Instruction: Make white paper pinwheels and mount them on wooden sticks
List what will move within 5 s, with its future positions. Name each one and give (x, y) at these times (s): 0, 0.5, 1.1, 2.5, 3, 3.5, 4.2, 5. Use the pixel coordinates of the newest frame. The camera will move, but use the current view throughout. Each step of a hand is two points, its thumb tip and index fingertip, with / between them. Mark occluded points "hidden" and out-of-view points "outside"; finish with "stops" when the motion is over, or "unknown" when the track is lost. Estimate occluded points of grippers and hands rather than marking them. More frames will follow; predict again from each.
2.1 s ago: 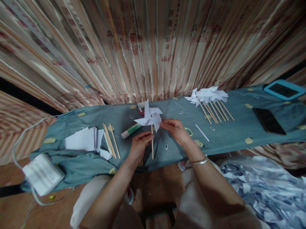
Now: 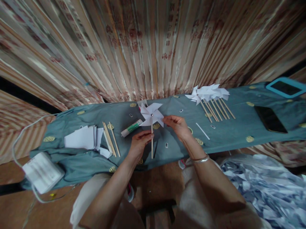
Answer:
white paper pinwheel on a wooden stick: (152, 116) (151, 115) (152, 116) (153, 117) (152, 116) (153, 116) (154, 117) (158, 119)
right hand: (161, 120)/(163, 121) (156, 124)/(160, 125) (154, 127)/(157, 129) (162, 122)/(164, 125) (155, 128)/(162, 131) (153, 128)/(155, 131) (172, 112)/(171, 116) (166, 115)/(165, 119)

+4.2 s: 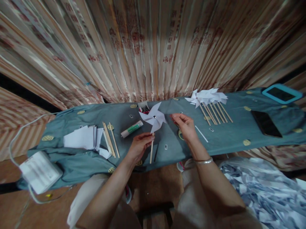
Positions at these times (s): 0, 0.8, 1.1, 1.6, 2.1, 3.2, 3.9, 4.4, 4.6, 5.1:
white paper pinwheel on a wooden stick: (154, 118) (159, 120) (158, 119) (155, 119) (155, 119) (160, 122) (160, 122) (159, 121) (159, 121) (157, 120)
right hand: (172, 115)/(171, 118) (166, 117)/(165, 120) (165, 119)/(165, 122) (162, 121)/(162, 124) (159, 124)/(160, 126) (166, 115)/(164, 121) (165, 118)/(164, 122) (164, 119)/(164, 124) (164, 121)/(163, 125) (161, 123)/(160, 126)

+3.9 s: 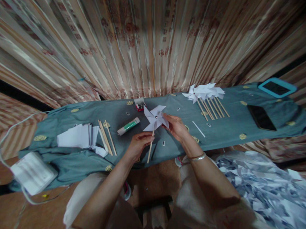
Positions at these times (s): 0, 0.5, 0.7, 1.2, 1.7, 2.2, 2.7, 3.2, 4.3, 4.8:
white paper pinwheel on a wooden stick: (156, 118) (155, 117) (155, 117) (153, 116) (151, 116) (142, 110) (149, 107) (189, 93) (189, 96) (189, 96)
left hand: (157, 138)/(154, 135) (156, 137)/(153, 134) (155, 136)/(152, 133) (155, 135)/(151, 133) (154, 134)/(150, 132) (148, 129)/(145, 127) (145, 128)/(145, 127) (143, 129)/(145, 128) (137, 137)/(138, 136) outside/(122, 218)
right hand: (162, 114)/(161, 119) (161, 115)/(161, 121) (161, 117)/(160, 121) (158, 119)/(157, 123) (154, 122)/(154, 128) (144, 138)/(147, 141) (148, 139)/(153, 141) (195, 113)/(198, 115) (171, 119)/(172, 120) (144, 137)/(145, 139)

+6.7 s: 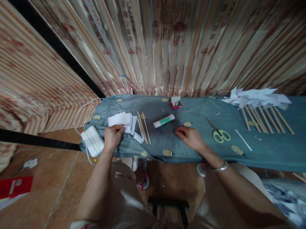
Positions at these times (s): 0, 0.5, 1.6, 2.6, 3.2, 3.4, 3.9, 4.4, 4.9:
white paper square: (118, 120) (120, 119) (191, 132) (192, 136) (196, 135) (196, 133) (194, 136) (192, 135) (191, 135)
left hand: (125, 127)/(125, 127) (123, 125)/(122, 127) (187, 145)/(190, 145) (190, 150)/(189, 139) (188, 147)/(188, 140) (188, 143)/(188, 141) (186, 145)/(189, 140) (190, 154)/(196, 145) (191, 160)/(195, 145)
right hand: (177, 132)/(176, 134) (177, 132)/(176, 134) (205, 127)/(202, 127) (188, 130)/(197, 119) (209, 134)/(210, 124) (200, 146)/(196, 137) (196, 139)/(194, 141) (196, 136)/(195, 138) (195, 133)/(195, 136)

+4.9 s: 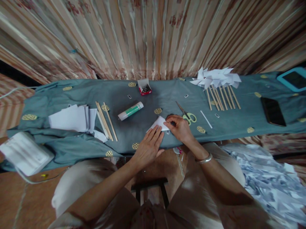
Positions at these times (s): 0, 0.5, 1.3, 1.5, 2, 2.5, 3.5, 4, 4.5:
white paper square: (159, 125) (159, 125) (159, 124) (160, 124) (161, 124) (162, 125) (168, 127) (160, 131) (159, 131)
left hand: (162, 149)/(165, 134) (163, 149)/(164, 133) (163, 149)/(163, 133) (162, 149)/(163, 132) (158, 147)/(159, 131) (150, 148)/(151, 133) (160, 132)/(166, 130) (152, 134)/(156, 133) (151, 140)/(154, 138)
right hand: (164, 122)/(165, 124) (164, 121)/(165, 124) (164, 121)/(165, 123) (163, 122)/(165, 119) (170, 126)/(170, 118) (178, 126)/(171, 120) (170, 123)/(168, 116) (174, 131)/(166, 130) (167, 136)/(163, 137)

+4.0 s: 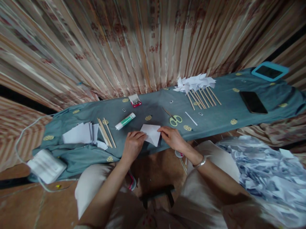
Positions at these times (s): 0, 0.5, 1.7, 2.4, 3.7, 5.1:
white paper square: (151, 134) (150, 135) (147, 134) (146, 134) (146, 133) (144, 122)
left hand: (144, 138)/(148, 137) (144, 143)/(148, 142) (141, 138)/(144, 135) (140, 138)/(142, 135) (152, 151)/(151, 138) (135, 123)/(140, 123)
right hand: (162, 133)/(156, 133) (157, 138)/(154, 139) (153, 132)/(153, 133) (151, 130)/(153, 132) (153, 132)/(153, 128) (156, 125)/(152, 125)

